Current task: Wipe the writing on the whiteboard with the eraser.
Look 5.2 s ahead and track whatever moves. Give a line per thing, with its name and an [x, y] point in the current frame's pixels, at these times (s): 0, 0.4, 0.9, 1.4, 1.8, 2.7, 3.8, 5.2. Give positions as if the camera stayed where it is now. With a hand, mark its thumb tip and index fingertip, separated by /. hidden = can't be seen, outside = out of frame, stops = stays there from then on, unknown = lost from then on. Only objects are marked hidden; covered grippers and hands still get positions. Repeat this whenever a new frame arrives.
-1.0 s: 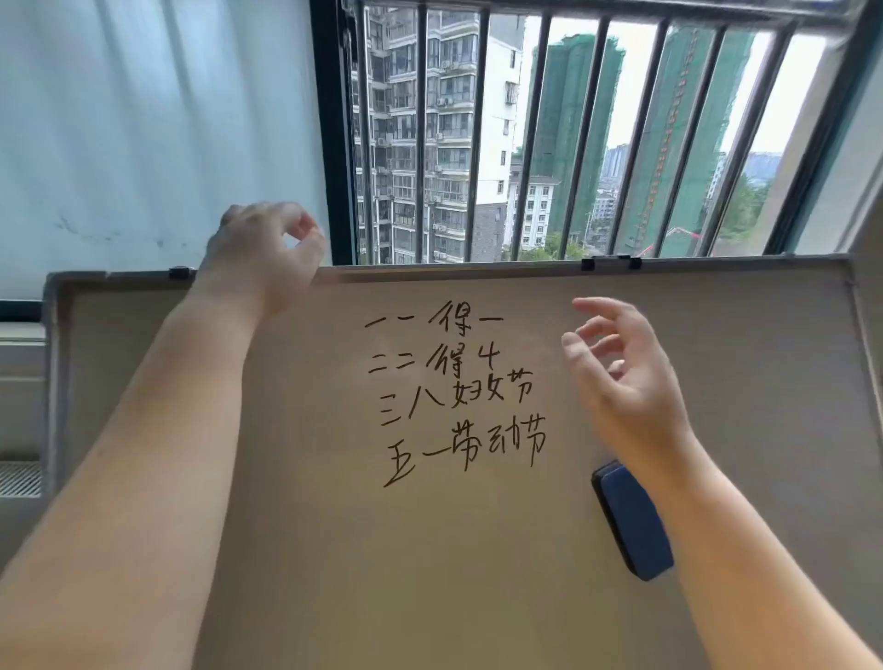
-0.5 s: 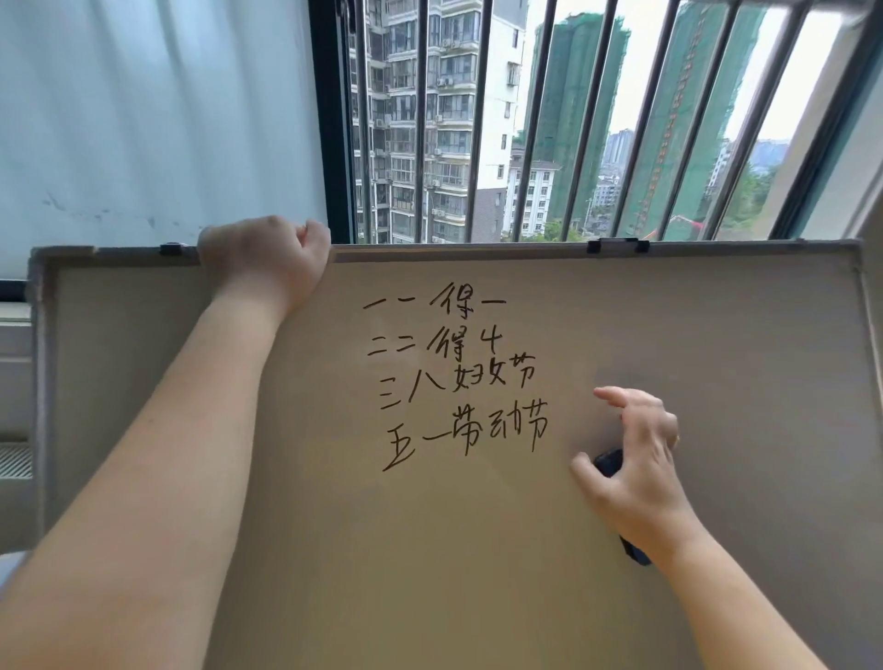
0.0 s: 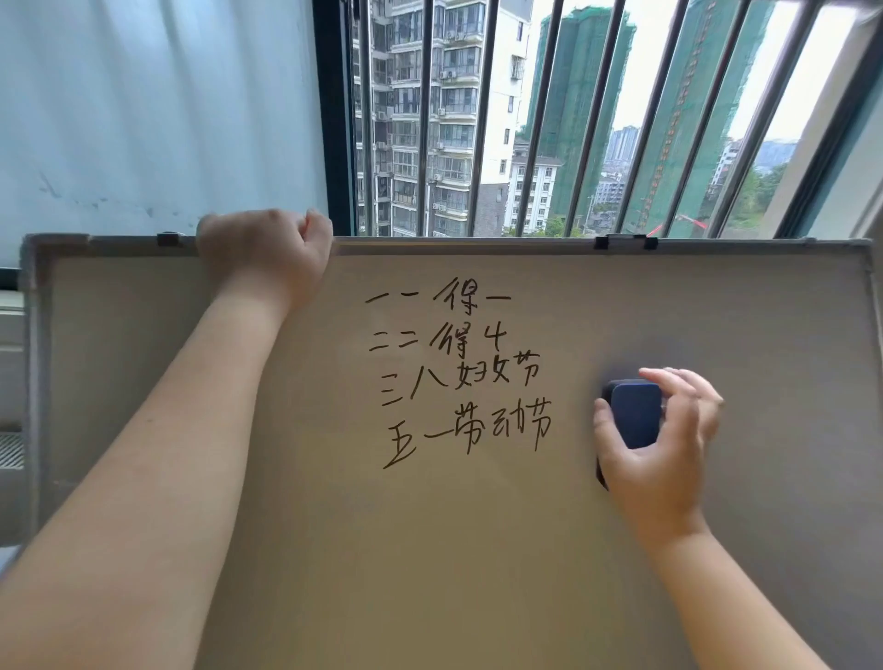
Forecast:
blue whiteboard eraser: [632, 431] [590, 418] [354, 472] [626, 413] [485, 377] [623, 328] [568, 294] [547, 309]
gray-framed whiteboard: [462, 495] [466, 494] [462, 487] [470, 483] [471, 484] [463, 482] [470, 481] [445, 474]
left hand: [305, 204]/[290, 260] [306, 203]/[291, 259] [301, 204]/[289, 257] [317, 205]/[304, 257] [317, 206]/[308, 254] [323, 206]/[311, 256] [325, 213]/[311, 259] [321, 216]/[302, 261]
right hand: [599, 405]/[643, 372] [571, 391]/[588, 377] [332, 479]/[336, 443] [617, 391]/[641, 375] [466, 361]/[489, 338] [623, 307]/[646, 301] [562, 269]/[587, 261] [541, 289]/[567, 283]

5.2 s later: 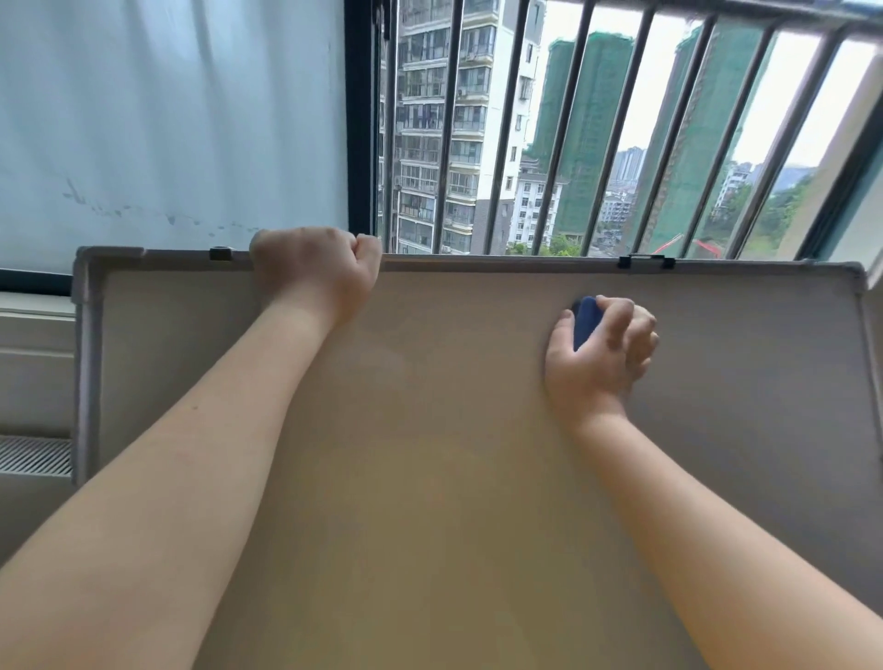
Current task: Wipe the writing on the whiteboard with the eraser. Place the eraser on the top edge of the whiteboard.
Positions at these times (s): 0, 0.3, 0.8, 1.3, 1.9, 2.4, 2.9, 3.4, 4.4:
blue whiteboard eraser: [585, 336] [456, 427] [570, 311] [494, 318] [505, 303] [517, 281] [548, 255] [535, 256] [513, 254]
gray-framed whiteboard: [480, 504] [481, 512] [491, 507] [500, 506] [509, 491] [528, 460] [564, 425] [541, 417] [535, 427]
left hand: [356, 233]/[334, 278] [349, 231]/[328, 280] [354, 231]/[334, 281] [356, 225]/[343, 271] [376, 333]/[356, 278] [409, 305]/[375, 255] [452, 273]/[428, 217] [436, 275]/[416, 204] [317, 225]/[221, 189]
right hand: [573, 313]/[599, 307] [433, 437]/[425, 405] [549, 312]/[557, 279] [483, 348]/[451, 318] [501, 282]/[528, 284] [511, 293]/[532, 269] [543, 264]/[577, 236] [536, 268]/[567, 238] [513, 263]/[536, 225]

